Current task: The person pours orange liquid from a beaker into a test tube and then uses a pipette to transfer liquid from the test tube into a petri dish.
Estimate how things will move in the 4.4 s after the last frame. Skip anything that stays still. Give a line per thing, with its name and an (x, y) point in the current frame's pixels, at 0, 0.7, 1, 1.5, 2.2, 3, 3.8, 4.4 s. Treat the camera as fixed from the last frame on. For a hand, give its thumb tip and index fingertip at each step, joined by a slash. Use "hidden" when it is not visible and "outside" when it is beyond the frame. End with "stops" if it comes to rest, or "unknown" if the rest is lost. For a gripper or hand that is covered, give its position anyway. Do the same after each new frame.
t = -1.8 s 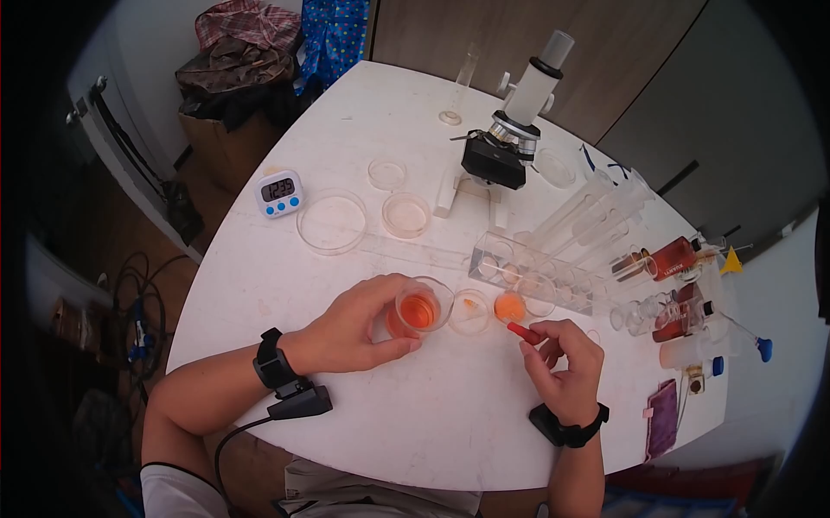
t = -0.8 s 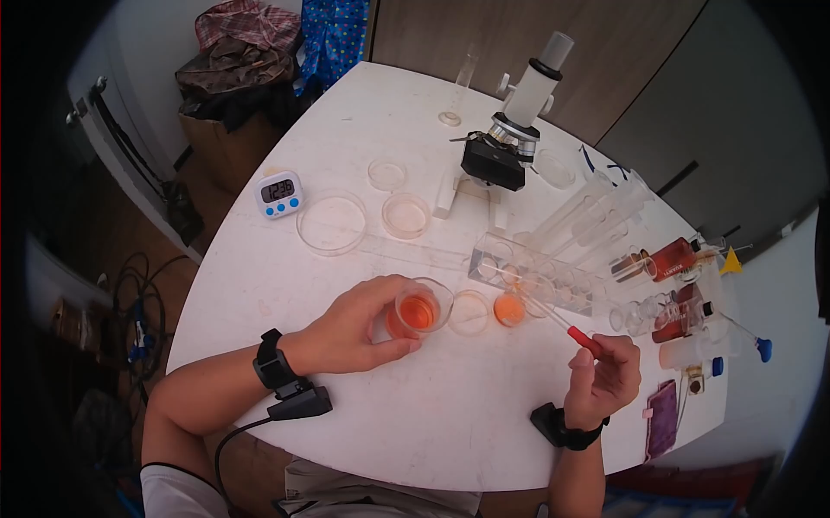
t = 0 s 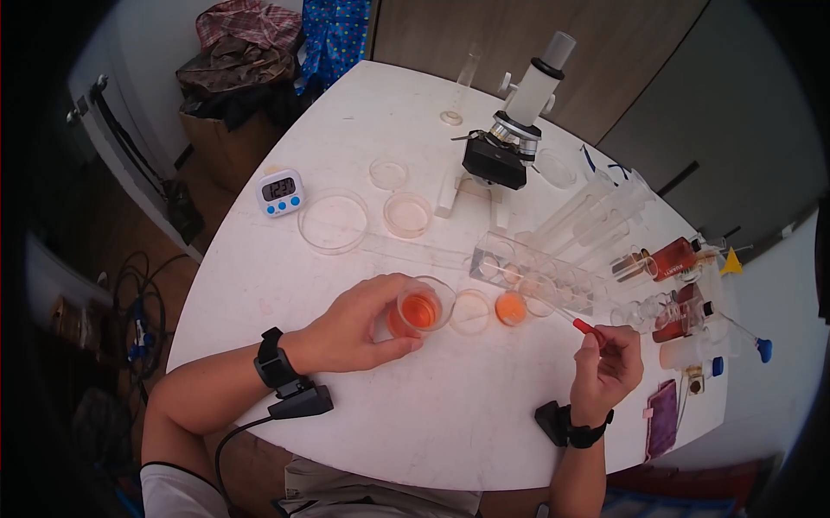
glass dropper pipette with red bulb: (573, 321) (520, 333) (502, 337) (499, 341) (500, 342) (501, 341) (503, 336) (514, 342)
right hand: (585, 339)/(595, 331) (541, 350)/(556, 337) (518, 356)/(528, 341) (508, 368)/(523, 361) (503, 372)/(523, 364) (503, 372)/(519, 361) (518, 358)/(526, 345) (531, 358)/(534, 344)

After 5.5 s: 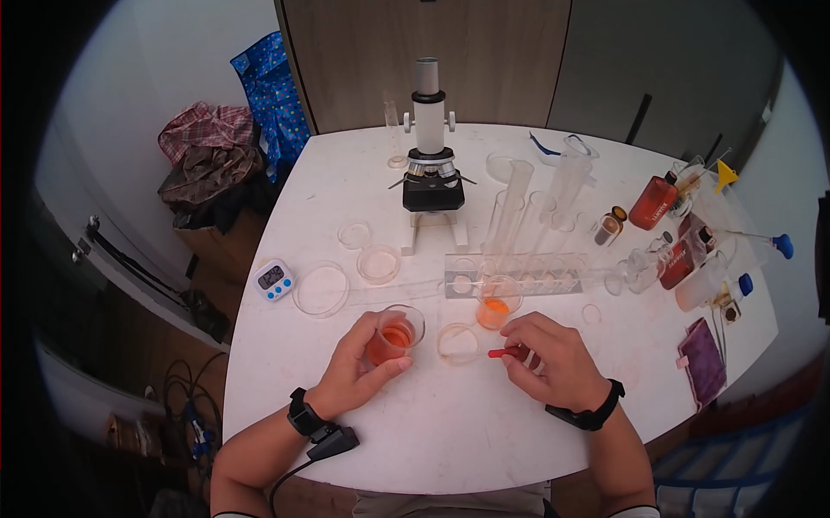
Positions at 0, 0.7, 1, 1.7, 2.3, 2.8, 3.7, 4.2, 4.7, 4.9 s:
tall glass beaker with orange liquid: (394, 335) (403, 340) (408, 342) (411, 339) (417, 338) (420, 343) (426, 346) stops
left hand: (410, 363)/(403, 320) (412, 369)/(411, 315) (415, 370)/(415, 316) (417, 366)/(407, 322) (418, 365)/(416, 320) (418, 369)/(422, 322) (421, 374)/(426, 327) stops

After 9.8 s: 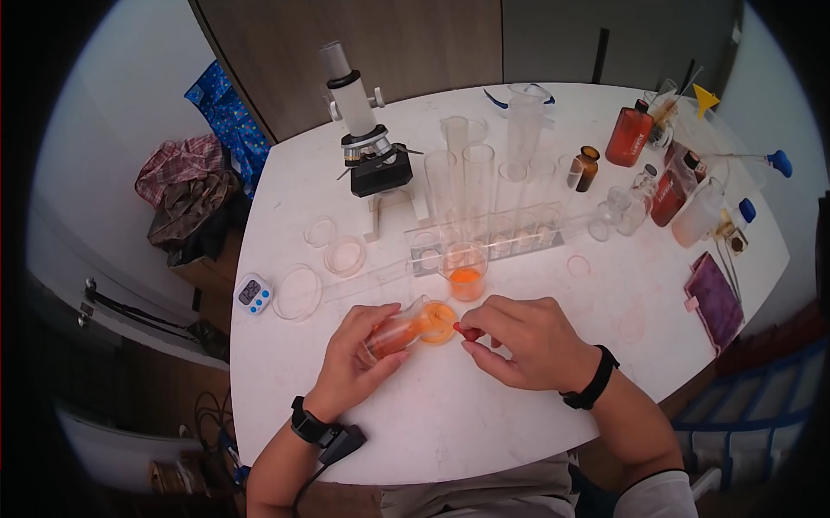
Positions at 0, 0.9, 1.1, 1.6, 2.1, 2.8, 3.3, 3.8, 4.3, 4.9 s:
right hand: (472, 341)/(477, 333) (471, 346)/(473, 336) (471, 347)/(473, 337) (469, 349)/(472, 337) (470, 349)/(471, 337) (469, 348)/(467, 338) (470, 349)/(462, 335) stops

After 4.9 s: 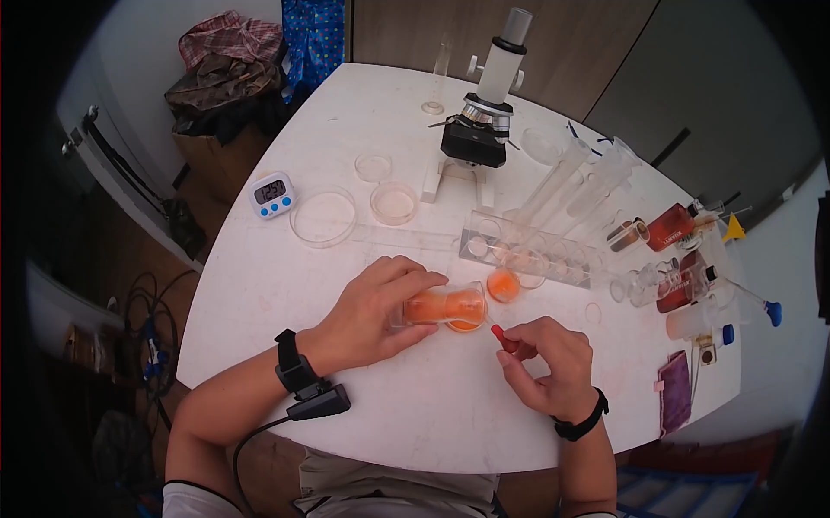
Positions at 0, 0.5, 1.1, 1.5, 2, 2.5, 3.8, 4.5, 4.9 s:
tall glass beaker with orange liquid: (442, 306) (443, 306) (439, 301) (437, 298) (443, 305) (444, 306) (438, 303) (435, 300) (396, 262)
glass dropper pipette with red bulb: (494, 326) (494, 328) (496, 328) (497, 327) (501, 323) (502, 321) (505, 318) stops
left hand: (427, 329)/(443, 284) (426, 330)/(443, 285) (426, 325)/(438, 281) (426, 326)/(437, 279) (431, 335)/(441, 287) (429, 335)/(440, 288) (430, 334)/(445, 283) (425, 330)/(440, 279) (406, 300)/(401, 258)
right hand: (503, 350)/(509, 337) (503, 350)/(508, 337) (507, 349)/(513, 336) (508, 347)/(513, 334) (513, 342)/(520, 329) (513, 339)/(521, 326) (517, 335)/(527, 322) (516, 335)/(523, 320) (525, 332)/(531, 317)

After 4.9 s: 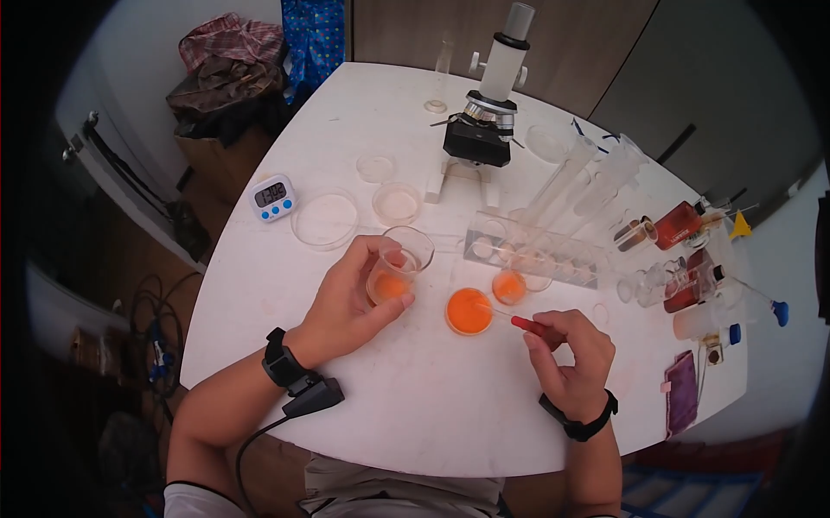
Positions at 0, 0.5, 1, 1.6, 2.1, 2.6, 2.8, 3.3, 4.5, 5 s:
right hand: (530, 336)/(537, 320) (531, 330)/(539, 316) (537, 322)/(552, 327) (535, 321)/(550, 331) (528, 324)/(542, 325) (527, 330)/(538, 313) (530, 330)/(539, 313) (539, 327)/(543, 310) (548, 320)/(552, 317) (539, 323)/(544, 318)

